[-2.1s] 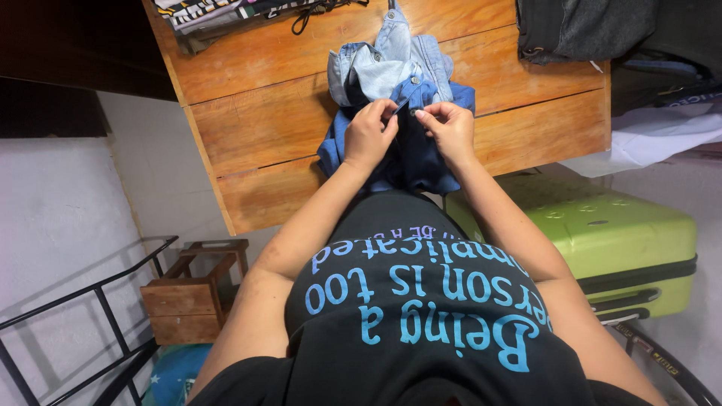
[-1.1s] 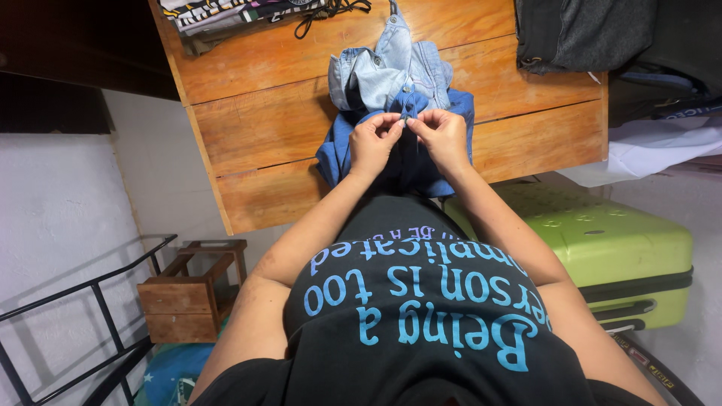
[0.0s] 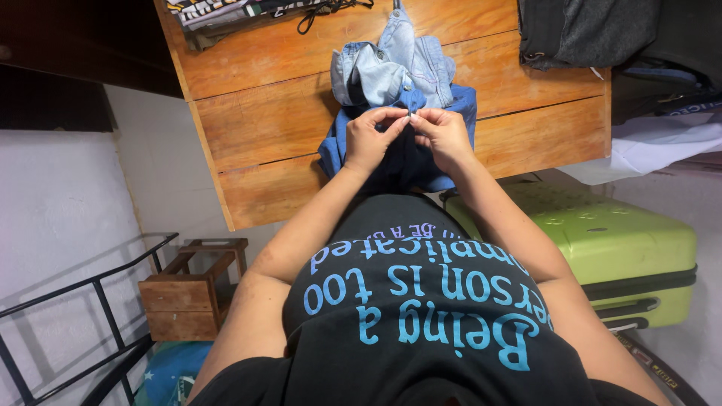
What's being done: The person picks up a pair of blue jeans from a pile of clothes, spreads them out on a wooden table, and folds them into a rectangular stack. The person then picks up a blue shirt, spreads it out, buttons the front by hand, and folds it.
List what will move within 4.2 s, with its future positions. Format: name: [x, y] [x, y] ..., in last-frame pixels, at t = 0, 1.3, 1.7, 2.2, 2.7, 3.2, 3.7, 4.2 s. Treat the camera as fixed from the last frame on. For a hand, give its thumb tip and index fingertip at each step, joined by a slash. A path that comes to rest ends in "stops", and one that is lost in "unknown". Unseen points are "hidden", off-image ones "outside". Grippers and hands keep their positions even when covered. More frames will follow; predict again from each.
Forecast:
left hand: [405, 119]/[402, 111] [405, 114]/[405, 118] [401, 98]/[403, 99] [410, 128]/[406, 126] [410, 122]/[405, 119] [411, 122]/[407, 119] [418, 129]/[410, 117] [412, 136]/[412, 125]
right hand: [413, 116]/[412, 119] [414, 119]/[421, 119] [417, 133]/[417, 128] [422, 128]/[421, 124] [419, 124]/[423, 123] [418, 124]/[420, 122] [421, 120]/[419, 119] [419, 137]/[424, 107]

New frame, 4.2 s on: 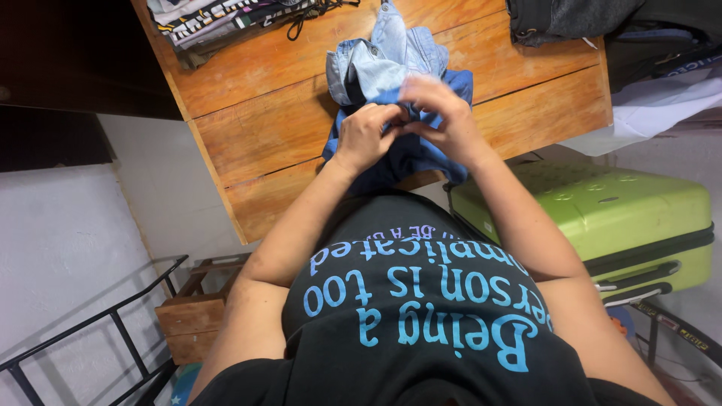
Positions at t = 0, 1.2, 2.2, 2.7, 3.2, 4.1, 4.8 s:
two-tone blue denim shirt: [393, 95] [406, 89] [423, 94] [408, 93] stops
left hand: [403, 128]/[402, 116] [416, 106]/[419, 102] [399, 130]/[395, 124] [389, 87]/[403, 90] [388, 83]/[402, 86] [407, 109]/[392, 107] [406, 114]/[399, 110]
right hand: [410, 128]/[411, 97] [428, 104]/[429, 100] [513, 49]/[518, 49] [421, 110]/[425, 106] [431, 98]/[438, 96] [418, 104]/[416, 105] [411, 110]/[419, 115]

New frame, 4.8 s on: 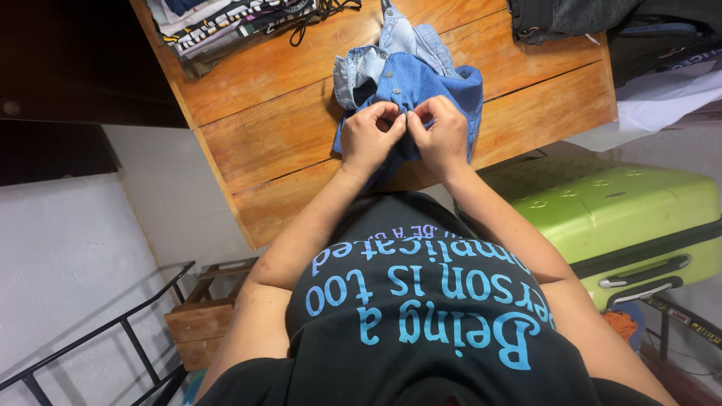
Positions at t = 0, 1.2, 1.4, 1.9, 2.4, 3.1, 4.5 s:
left hand: [405, 117]/[398, 114] [404, 118]/[399, 114] [407, 120]/[401, 117] [410, 118]/[403, 117] [402, 105]/[405, 106] [417, 140]/[407, 115] [413, 115]/[413, 106]
right hand: [411, 114]/[418, 118] [415, 111]/[409, 111] [413, 107]/[406, 112] [417, 107]/[411, 114] [425, 98]/[418, 108] [452, 82]/[444, 73] [420, 109]/[421, 112]

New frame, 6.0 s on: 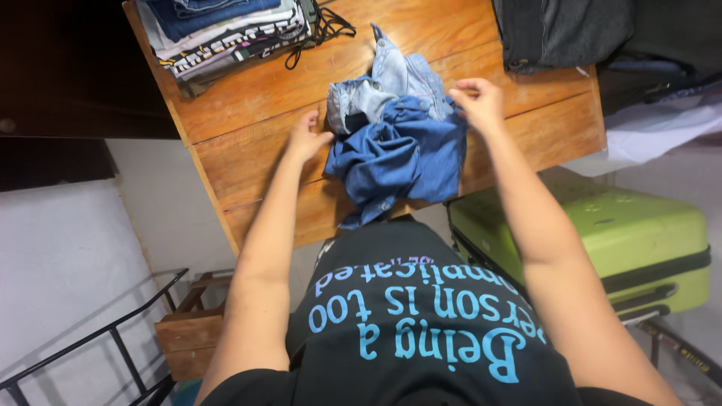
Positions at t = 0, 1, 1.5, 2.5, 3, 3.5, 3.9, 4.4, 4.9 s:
two-tone blue denim shirt: [397, 138] [395, 112] [391, 119] [399, 97] [404, 70] [398, 98] [399, 101] [394, 99] [391, 102]
left hand: [333, 131]/[319, 109] [365, 159]/[361, 137] [370, 159]/[364, 128] [364, 93]/[383, 61] [397, 85]/[436, 90] [371, 167]/[380, 163] [378, 144]/[374, 144] [358, 159]/[356, 156] [339, 139]/[352, 140]
right hand: [451, 94]/[458, 85] [472, 122]/[481, 102] [431, 134]/[433, 130] [468, 83]/[479, 75] [527, 84]/[542, 87] [452, 179]/[450, 169] [458, 153]/[460, 156] [454, 177]/[451, 174] [469, 157]/[453, 156]

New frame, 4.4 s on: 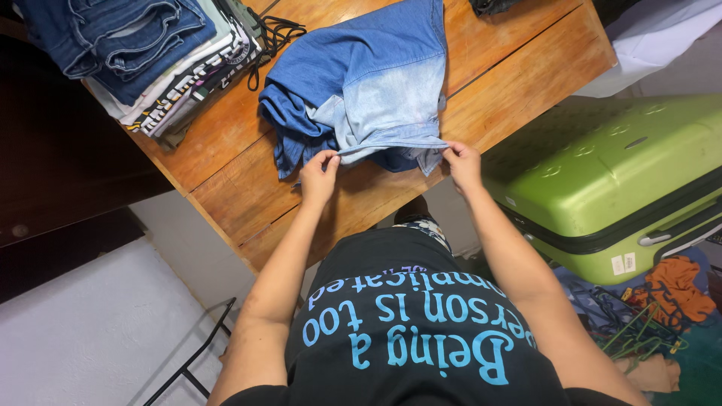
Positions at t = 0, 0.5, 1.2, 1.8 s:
left hand: [336, 159]/[334, 156] [313, 145]/[326, 142] [339, 159]/[337, 138] [343, 154]/[340, 137]
right hand: [442, 148]/[438, 145] [448, 125]/[432, 128] [425, 125]/[443, 101] [442, 141]/[473, 104]

